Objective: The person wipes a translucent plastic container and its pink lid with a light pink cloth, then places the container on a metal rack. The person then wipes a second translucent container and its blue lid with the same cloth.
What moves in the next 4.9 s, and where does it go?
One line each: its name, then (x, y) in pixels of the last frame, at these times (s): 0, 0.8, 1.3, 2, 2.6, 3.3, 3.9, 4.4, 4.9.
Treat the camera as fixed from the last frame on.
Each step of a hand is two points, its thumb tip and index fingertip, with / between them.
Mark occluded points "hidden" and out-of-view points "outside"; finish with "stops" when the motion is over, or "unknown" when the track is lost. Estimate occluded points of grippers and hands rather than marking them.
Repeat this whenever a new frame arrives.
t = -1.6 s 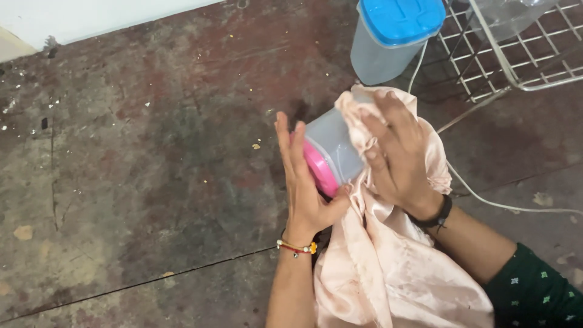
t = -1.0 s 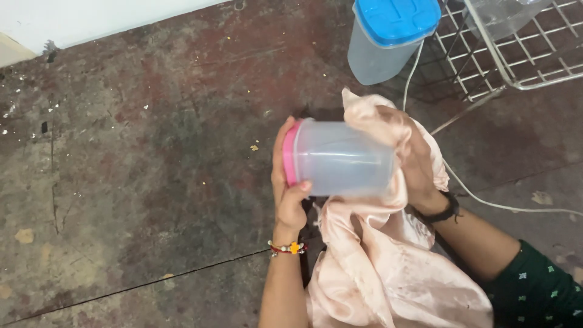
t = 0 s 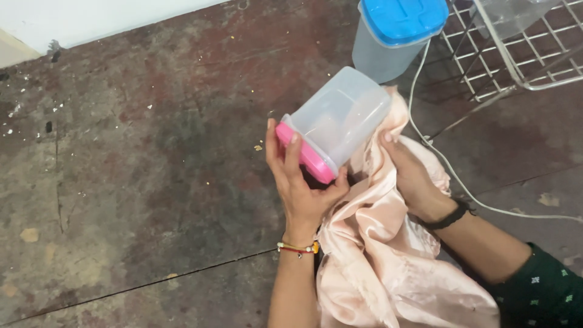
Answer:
translucent container with pink lid: (334, 123) (320, 141) (321, 146) (354, 151) (329, 142) (318, 132) (322, 131) (325, 140) (349, 155)
light pink satin cloth: (383, 241) (381, 243) (383, 242) (390, 243) (393, 243) (394, 250) (394, 250) (391, 251) (405, 258)
left hand: (346, 168)/(294, 135) (347, 173)/(279, 137) (348, 170)/(261, 141) (371, 190)/(305, 127) (350, 170)/(318, 143) (344, 168)/(310, 132) (355, 173)/(328, 135) (345, 172)/(316, 139) (373, 188)/(344, 144)
right hand: (389, 136)/(364, 141) (369, 154)/(376, 114) (360, 172)/(359, 128) (415, 157)/(379, 138) (416, 157)/(377, 154) (343, 218)/(330, 179) (339, 218)/(322, 186) (366, 184)/(364, 154) (396, 154)/(386, 113)

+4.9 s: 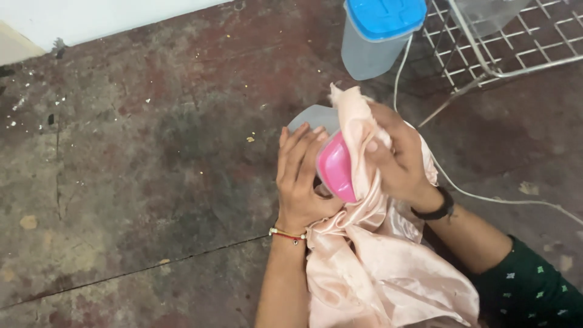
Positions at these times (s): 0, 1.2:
translucent container with pink lid: (328, 146) outside
light pink satin cloth: (378, 241) (425, 227)
left hand: (351, 177)/(323, 135) (465, 18)/outside
right hand: (370, 143)/(363, 106) (464, 259)/(451, 246)

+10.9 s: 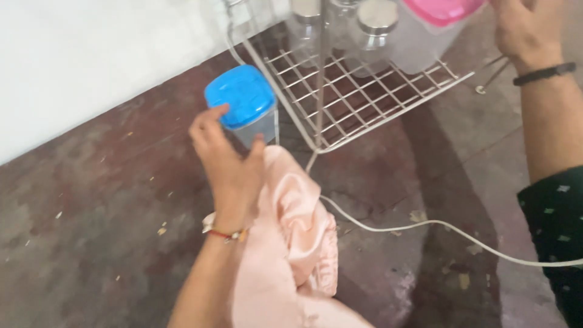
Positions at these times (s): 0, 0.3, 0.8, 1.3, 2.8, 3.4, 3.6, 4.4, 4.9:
light pink satin cloth: (287, 246) (296, 276) (309, 274) (317, 288) (297, 301) (297, 301) (297, 301) (297, 301) (290, 297)
translucent container (blue-lid type): (255, 129) (255, 129) (255, 129) (255, 129) (167, 259) (172, 257) (174, 251) (111, 256) (104, 256)
blue plastic lid: (240, 95) (240, 95) (240, 95) (240, 95) (213, 236) (227, 232) (230, 225) (212, 208) (227, 202)
left hand: (259, 137)/(225, 103) (293, 175)/(233, 147) (299, 221)/(256, 187) (278, 213)/(284, 201) (213, 244)/(179, 236) (209, 245)/(210, 236) (204, 241)/(200, 235) (177, 235)/(105, 248) (168, 239)/(101, 251)

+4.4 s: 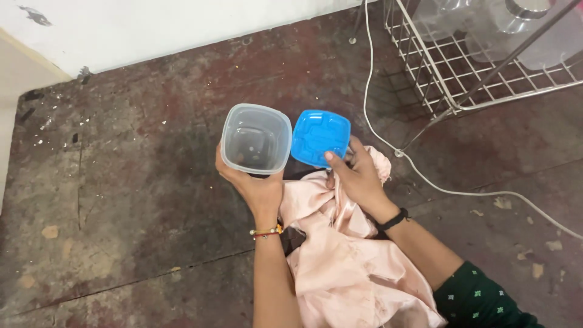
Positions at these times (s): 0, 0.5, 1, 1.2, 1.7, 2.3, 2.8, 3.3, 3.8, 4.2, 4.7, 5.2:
light pink satin cloth: (346, 255) (348, 252) (338, 233) (319, 252) (346, 269) (342, 261) (339, 263) (338, 256) stops
translucent container (blue-lid type): (256, 140) (246, 139) (272, 150) (276, 149) (303, 159) (311, 162) (313, 163) (309, 158) (306, 155) (302, 154) (308, 155) (301, 153)
blue plastic lid: (321, 138) (337, 141) stops
left hand: (282, 153)/(224, 141) (271, 155)/(216, 143) (284, 155)/(244, 140) (286, 157)/(262, 142) (294, 161)/(298, 146) (309, 167)/(313, 162) (310, 168)/(315, 164) (303, 164)/(309, 156) (301, 164)/(308, 151) (293, 166)/(302, 148) (303, 164)/(307, 153) (300, 165)/(300, 149)
right hand: (328, 159)/(331, 140) (333, 192)/(333, 164) (343, 183)/(353, 174) (307, 200)/(303, 187) (309, 165)/(305, 154) (299, 161)/(294, 145) (298, 165)/(294, 146) (303, 169)/(300, 150) (305, 169)/(300, 149) (302, 171)/(296, 153) stops

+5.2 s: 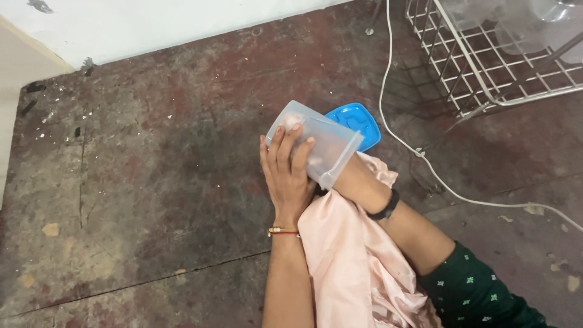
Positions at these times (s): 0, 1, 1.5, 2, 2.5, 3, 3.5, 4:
translucent container (blue-lid type): (313, 144) (311, 143) (328, 147) (344, 131) (321, 144) (328, 147) (331, 155) (306, 142)
left hand: (311, 158)/(311, 140) (301, 155)/(311, 139) (313, 156)/(324, 142) (297, 159)/(298, 125) (294, 163)/(307, 142) (313, 166)/(312, 144) (304, 177)/(308, 148) (274, 161)/(297, 145)
right hand: (311, 162)/(304, 145) (313, 160)/(308, 140) (315, 153)/(310, 137) (321, 146)/(320, 124) (316, 166)/(311, 146) (312, 166)/(308, 144) (317, 165)/(312, 146) (303, 170)/(297, 150)

